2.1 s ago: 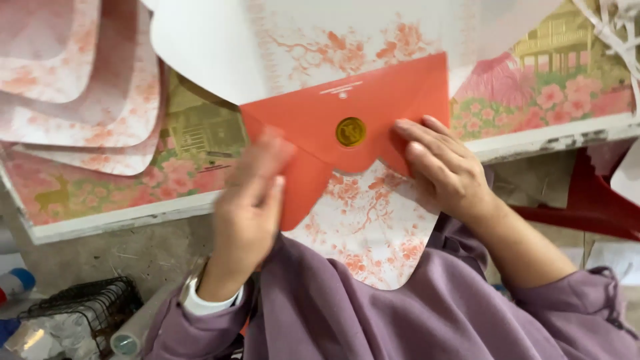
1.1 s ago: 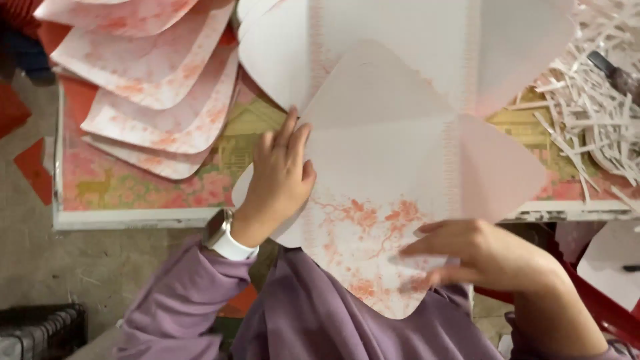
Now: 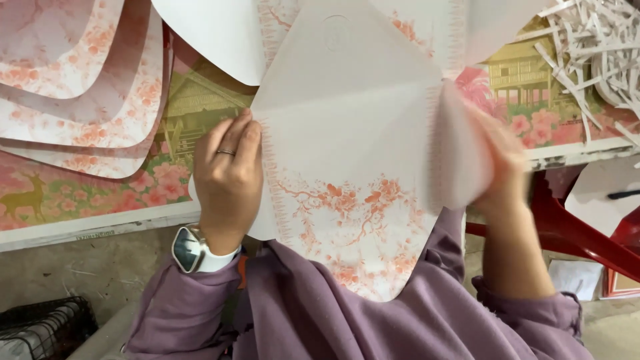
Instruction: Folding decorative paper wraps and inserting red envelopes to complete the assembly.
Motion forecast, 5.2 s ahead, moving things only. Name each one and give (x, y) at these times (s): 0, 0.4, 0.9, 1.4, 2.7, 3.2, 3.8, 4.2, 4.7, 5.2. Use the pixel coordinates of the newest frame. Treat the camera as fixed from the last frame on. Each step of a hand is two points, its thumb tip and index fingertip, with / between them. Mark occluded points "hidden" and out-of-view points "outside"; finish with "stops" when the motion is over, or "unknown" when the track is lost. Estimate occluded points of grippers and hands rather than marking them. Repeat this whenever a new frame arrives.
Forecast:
red envelope with floral lining: (350, 160) (348, 159) (349, 159) (350, 159) (141, 60) hidden hidden hidden hidden hidden
red envelope with floral lining: (430, 22) (430, 22) (430, 22) hidden (363, 36) (351, 116) (358, 138) (352, 148) (350, 156) (345, 158)
left hand: (256, 128)/(256, 122) (242, 184)/(250, 143) (271, 153)/(258, 135) (276, 147)/(250, 95) (30, 119)/(13, 89) (266, 142)/(264, 109) (267, 140)/(266, 85) (257, 132)/(256, 78) (255, 94)/(261, 76) (242, 125)/(246, 110)
right hand: (466, 141)/(473, 109) (426, 128)/(421, 110) (421, 122)/(422, 106) (417, 123)/(420, 68) (445, 138)/(431, 125) (418, 224)/(402, 208) (451, 87)/(447, 72) (457, 95)/(452, 85) (453, 88)/(462, 86) (450, 94)/(434, 89)

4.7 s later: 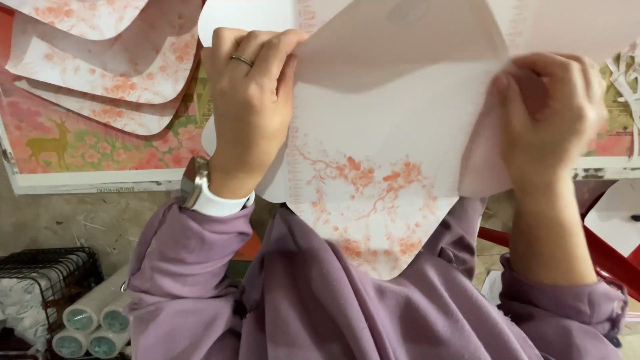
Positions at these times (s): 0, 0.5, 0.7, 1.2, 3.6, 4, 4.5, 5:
red envelope with floral lining: (385, 135) (375, 138) (371, 141) (375, 141) (375, 149) (375, 151) (369, 152) (375, 142)
left hand: (291, 57)/(302, 37) (272, 91)/(279, 74) (267, 94)/(262, 81) (261, 96)/(259, 81) (296, 119)/(313, 90) (309, 119)/(344, 97) (308, 143)/(299, 100) (288, 186)/(280, 146)
right hand: (502, 76)/(514, 73) (497, 82)/(481, 75) (497, 89)/(473, 78) (498, 87)/(470, 76) unknown

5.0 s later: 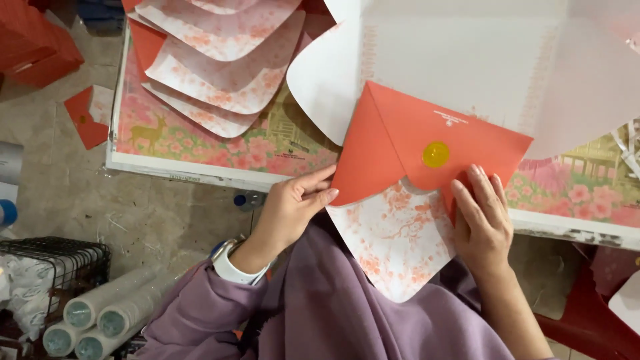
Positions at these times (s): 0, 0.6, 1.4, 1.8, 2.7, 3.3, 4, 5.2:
red envelope with floral lining: (415, 175) outside outside hidden hidden hidden hidden hidden
red envelope with floral lining: (455, 60) (451, 98) (418, 174) (410, 179) (408, 177) (415, 177) (405, 193) outside
left hand: (340, 196)/(338, 163) outside (332, 133)/(342, 118) (348, 122)/(353, 122) (348, 134)/(350, 122) (369, 170)/(357, 127) (357, 144)/(388, 122) outside
right hand: (465, 197)/(457, 183) (482, 191)/(457, 186) (513, 139)/(506, 126) (517, 137)/(512, 128) (507, 165)/(510, 140) (494, 163)/(495, 147) (490, 160)/(481, 142) (496, 115)/(507, 86)

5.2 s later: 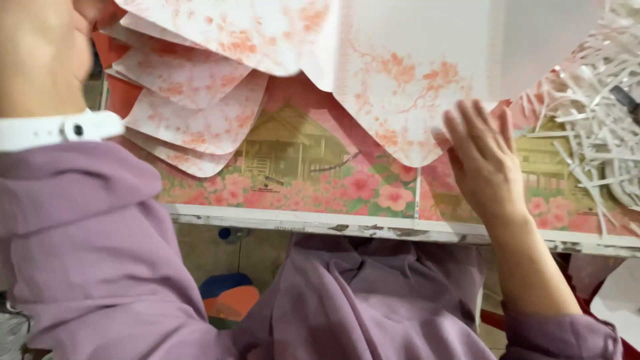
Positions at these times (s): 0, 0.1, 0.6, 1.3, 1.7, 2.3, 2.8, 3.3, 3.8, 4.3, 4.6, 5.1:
red envelope with floral lining: (415, 45) (418, 41) (399, 207) (390, 202) (387, 201) (387, 199) (384, 199) (384, 202) (387, 204) (390, 202) (397, 199) (232, 13)
red envelope with floral lining: hidden hidden (444, 101) (444, 101) (444, 101) (444, 101) (444, 101) (444, 101) (444, 101) (444, 101) (444, 101) (419, 34)
left hand: (166, 1)/outside (196, 14)/outside (318, 175)/(331, 155) (326, 160)/(326, 158) (323, 167)/(326, 160) (337, 199)/(326, 161) (323, 178)/(317, 157) (325, 177)/(321, 149) (331, 176)/(357, 153) (360, 225)/(386, 218) (319, 219)/(318, 198) outside
right hand: (444, 141)/(448, 116) (447, 130)/(439, 127) (455, 249)/(435, 240) (475, 169)/(468, 159) (473, 192)/(474, 166) (459, 188)/(450, 172) (453, 184)/(456, 156) (450, 183)/(451, 170) (453, 180)/(428, 162) (408, 222)/(396, 206) (428, 223)/(419, 206) (444, 115)/(438, 115)

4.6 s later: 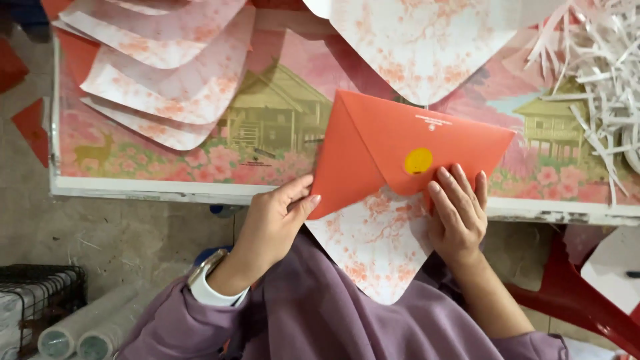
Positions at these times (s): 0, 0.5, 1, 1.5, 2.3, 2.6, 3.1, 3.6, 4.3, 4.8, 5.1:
red envelope with floral lining: (400, 175) outside outside hidden hidden hidden hidden hidden hidden hidden hidden
red envelope with floral lining: (425, 35) outside (407, 175) (403, 172) (400, 177) (400, 172) (395, 173) (405, 169) (404, 171) (402, 182) (397, 177)
left hand: (316, 199)/(315, 176) outside (316, 151)/(328, 106) (320, 134)/(335, 127) (332, 134)/(337, 133) (312, 128)/(322, 109) (325, 158)/(325, 122) (331, 144)/(334, 124) (337, 149)/(335, 86) (342, 141)/(381, 120) (357, 144)/(386, 125)
right hand: (436, 202)/(426, 183) (461, 78)/(456, 77) (452, 241)/(433, 237) (505, 130)/(501, 126) (483, 158)/(486, 133) (479, 154)/(474, 135) (475, 155)/(473, 132) (470, 145)/(470, 138) (459, 147)/(479, 100) (472, 149)/(457, 130) (410, 198)/(406, 181)

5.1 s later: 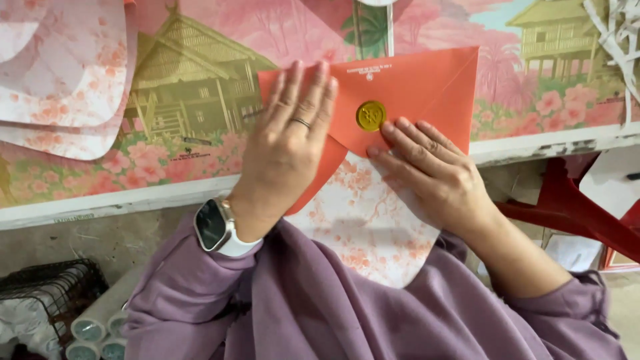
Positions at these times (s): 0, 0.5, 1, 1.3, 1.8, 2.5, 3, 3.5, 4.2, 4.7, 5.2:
red envelope with floral lining: (370, 135) (380, 126) outside outside outside hidden hidden hidden hidden hidden hidden
red envelope with floral lining: (376, 3) (376, 3) outside outside (356, 147) (352, 147) (350, 145) (355, 139) (353, 142) (356, 142) (352, 138)
left hand: (307, 111)/(336, 81) (291, 191)/(290, 154) unknown
right hand: (383, 169)/(373, 150) (408, 167)/(405, 151) outside (481, 77)/(459, 62) (465, 135)/(452, 127) (466, 73)/(465, 61) (462, 112)/(460, 75) (452, 109)/(434, 87) (441, 95)/(434, 87) (438, 100)/(432, 57) (382, 174)/(368, 149)

